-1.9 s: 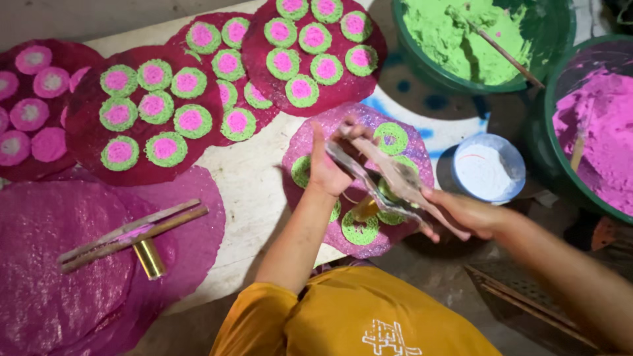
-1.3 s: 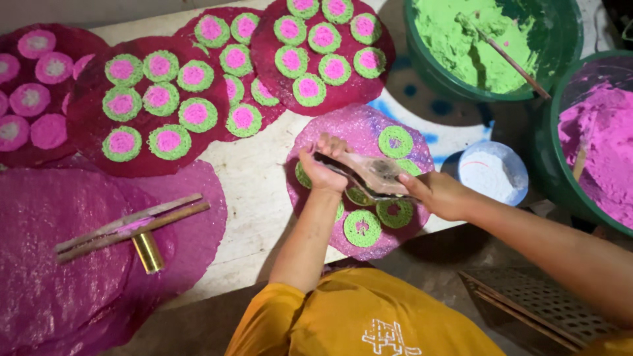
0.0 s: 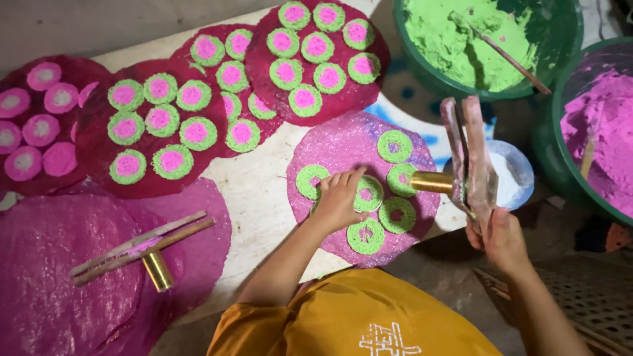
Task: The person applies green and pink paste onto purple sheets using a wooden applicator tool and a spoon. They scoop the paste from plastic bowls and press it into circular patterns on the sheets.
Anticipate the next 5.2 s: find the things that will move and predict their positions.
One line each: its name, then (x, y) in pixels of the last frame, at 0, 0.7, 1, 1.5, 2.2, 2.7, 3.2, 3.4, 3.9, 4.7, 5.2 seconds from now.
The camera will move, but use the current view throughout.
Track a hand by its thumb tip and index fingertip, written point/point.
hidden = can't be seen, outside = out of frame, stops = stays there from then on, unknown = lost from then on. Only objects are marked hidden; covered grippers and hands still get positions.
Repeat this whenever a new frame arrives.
wooden press with brass nozzle for green paste: (473, 170) (451, 170) (373, 314) (413, 225) (448, 146) (440, 28) (432, 32) (428, 25) (472, 112) (311, 164) (306, 165)
thin white plastic ring: (365, 194) (349, 158) stops
long wooden spoon for green paste: (508, 57) (508, 57) (508, 57) (508, 57) (531, 92) (455, 32) (452, 69) (474, 80) (486, 81) (355, 170) (353, 170)
left hand: (367, 215)/(363, 166) (380, 197)/(368, 133) (395, 346)/(415, 296) (394, 325)/(403, 307) (465, 176)/(464, 181) (460, 52)/(456, 52) (454, 49)/(451, 50) (451, 44)/(447, 48) (496, 116)/(477, 79) (330, 177)/(287, 145) (321, 164)/(259, 139)
right hand: (505, 207)/(469, 221) (470, 215)/(458, 213) outside/(457, 310) (491, 353)/(498, 337) (572, 43)/outside (539, 24)/(517, 21) (508, 62)/(490, 56) (535, 87)/(518, 73) (608, 70)/(572, 74) (410, 212)/(386, 182) (395, 214)/(377, 188)

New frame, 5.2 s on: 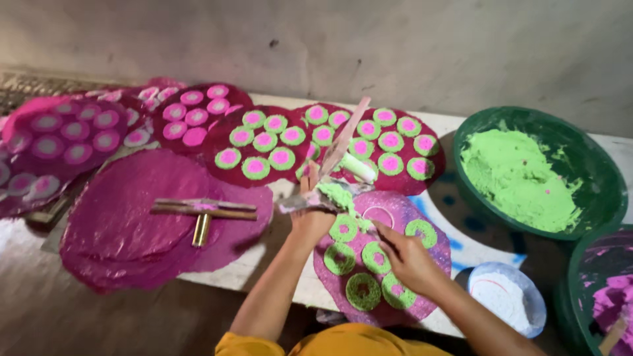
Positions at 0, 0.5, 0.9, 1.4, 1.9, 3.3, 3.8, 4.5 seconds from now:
wooden press with brass nozzle for green paste: (331, 186) (344, 219) (335, 220) (314, 198) (337, 179) (379, 267) (413, 217) (482, 268)
long wooden spoon for green paste: (368, 225) (426, 226) (450, 213) (373, 208) (370, 215) (577, 204) stops
round light purple sheet with green paste rings: (381, 259) (381, 259) (381, 259) (381, 259) (381, 259) (381, 259) (372, 259) (367, 264)
left hand: (341, 190)/(311, 156) (346, 236)/(345, 227) (339, 234)/(334, 225) (327, 201)/(315, 177) (338, 196)/(308, 155) (369, 303)/(381, 281) (384, 229)/(393, 206) (314, 206)/(312, 203)
right hand: (377, 247)/(372, 223) (368, 242)/(365, 230) (381, 234)/(371, 221) (382, 220)/(373, 199) (383, 231)/(379, 214) (424, 287)/(428, 262) (440, 286)/(416, 238) (434, 313)/(445, 284)

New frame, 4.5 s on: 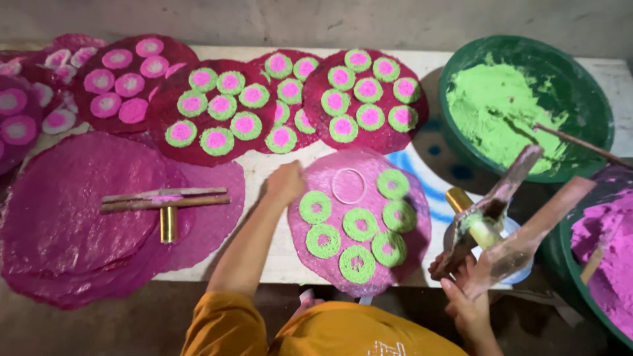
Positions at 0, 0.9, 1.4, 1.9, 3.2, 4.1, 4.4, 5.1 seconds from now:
wooden press with brass nozzle for green paste: (490, 235) (505, 240) (562, 257) (547, 250) (422, 213) (323, 175) (310, 177) (306, 172)
thin white plastic ring: (348, 186) (348, 186) (348, 186) (348, 186) (318, 208) (305, 194) stops
round light purple sheet with green paste rings: (359, 223) (331, 219) (328, 222) (365, 231) (343, 215) stops
left hand: (301, 178)/(298, 175) (388, 264)/(389, 264) (388, 261)/(389, 262) (364, 192)/(366, 172) (312, 193)/(302, 184) (251, 148)/(261, 143) (239, 157)/(253, 150) (238, 144)/(255, 144)
right hand: (443, 285)/(451, 253) (461, 286)/(475, 252) (504, 300)/(526, 262) (491, 295)/(518, 259) (411, 268)/(410, 234) (352, 168)/(360, 203) (334, 175)/(351, 209) (329, 181)/(343, 199)

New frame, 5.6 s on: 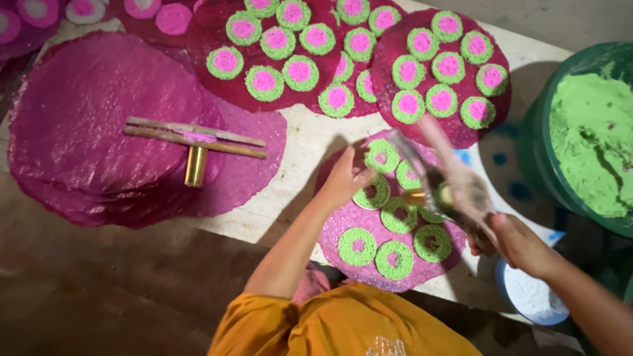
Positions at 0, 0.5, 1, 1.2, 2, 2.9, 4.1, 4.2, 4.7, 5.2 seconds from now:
wooden press with brass nozzle for green paste: (450, 193) (503, 210) (465, 203) (395, 203) (355, 189) (415, 184) (498, 216) (492, 210) (412, 157) (279, 131)
wooden press with brass nozzle for pink paste: (197, 139) (197, 139) (197, 139) (197, 139) (197, 139) (197, 139) (197, 139) (197, 139) (197, 139) (165, 158)
thin white plastic ring: (370, 191) (366, 191) (331, 217) (331, 217) (331, 217) (331, 216) (337, 181) (334, 178) (255, 192) (261, 207)
left hand: (377, 169)/(365, 144) (364, 218)/(346, 163) (335, 229)/(306, 178) (290, 178)/(323, 150) (273, 168)/(284, 174) (332, 217)/(320, 175) (321, 173)/(318, 165) (315, 170)/(313, 164) (243, 196)/(234, 186) (170, 179)/(155, 174)
right hand: (498, 211)/(470, 235) (544, 262)/(476, 241) (502, 253)/(458, 232) (436, 228)/(413, 251) (373, 206)/(393, 224) (454, 208)/(455, 236) (532, 271)/(473, 261) (525, 270)/(471, 261) (420, 212)/(404, 221) (284, 180)/(305, 159)

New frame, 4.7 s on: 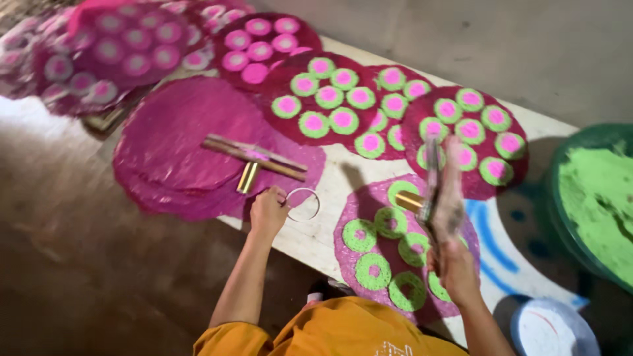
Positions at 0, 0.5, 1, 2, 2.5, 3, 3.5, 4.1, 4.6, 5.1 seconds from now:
wooden press with brass nozzle for green paste: (441, 203) (319, 167) (305, 208) (294, 197) stops
wooden press with brass nozzle for pink paste: (255, 159) (229, 170) (299, 170) (420, 220) (425, 213) (467, 208) outside (512, 297) (518, 279) (456, 247)
thin white plastic ring: (302, 204) (302, 223) stops
left hand: (290, 207)/(284, 198) (235, 183)/(224, 178) (290, 195)/(279, 164) (390, 171)/(389, 185) (389, 189)/(398, 205) (396, 236)/(409, 210) (480, 265)/(482, 235) (512, 310)/(517, 293) (507, 313)/(518, 297) (449, 283)/(455, 274)
right hand: (447, 240)/(432, 250) (328, 197)/(346, 183) (343, 171)/(323, 184) (442, 230)/(444, 246) (452, 227)/(451, 247) (488, 235)/(477, 248) outside outside outside outside

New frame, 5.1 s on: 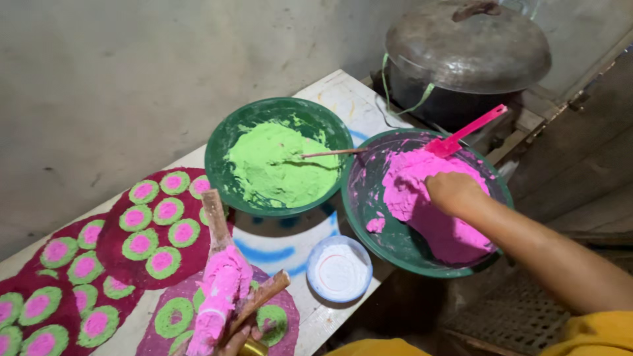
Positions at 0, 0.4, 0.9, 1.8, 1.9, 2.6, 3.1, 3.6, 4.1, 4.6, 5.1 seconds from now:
wooden press with brass nozzle for pink paste: (228, 302) (219, 304) (198, 278) (164, 325) (149, 321) (141, 310) (156, 311) (200, 337) (197, 332) (185, 333) (154, 308)
flat wooden spatula for pink paste: (427, 188) (405, 187) (398, 212) (232, 277) (230, 304) (247, 301) (259, 263) (297, 271) (286, 280) (287, 272) (236, 298)
left hand: (249, 331)/(249, 316) (239, 331)/(242, 317) (215, 280)/(211, 261) (183, 315)/(168, 298) (167, 314)/(140, 300) (156, 308)/(103, 289) (176, 311)/(119, 289) (221, 351)/(225, 346) (205, 331)/(211, 317) (196, 328)/(203, 309) (150, 290)/(155, 279)
right hand: (439, 190)/(441, 190) (407, 196)/(410, 197) (414, 230)/(396, 217) (199, 339)/(178, 317) outside/(181, 341) (232, 341)/(221, 321) (243, 301)/(234, 292) outside/(214, 352) outside/(209, 353) (208, 351)/(202, 344) (225, 346)/(203, 325)

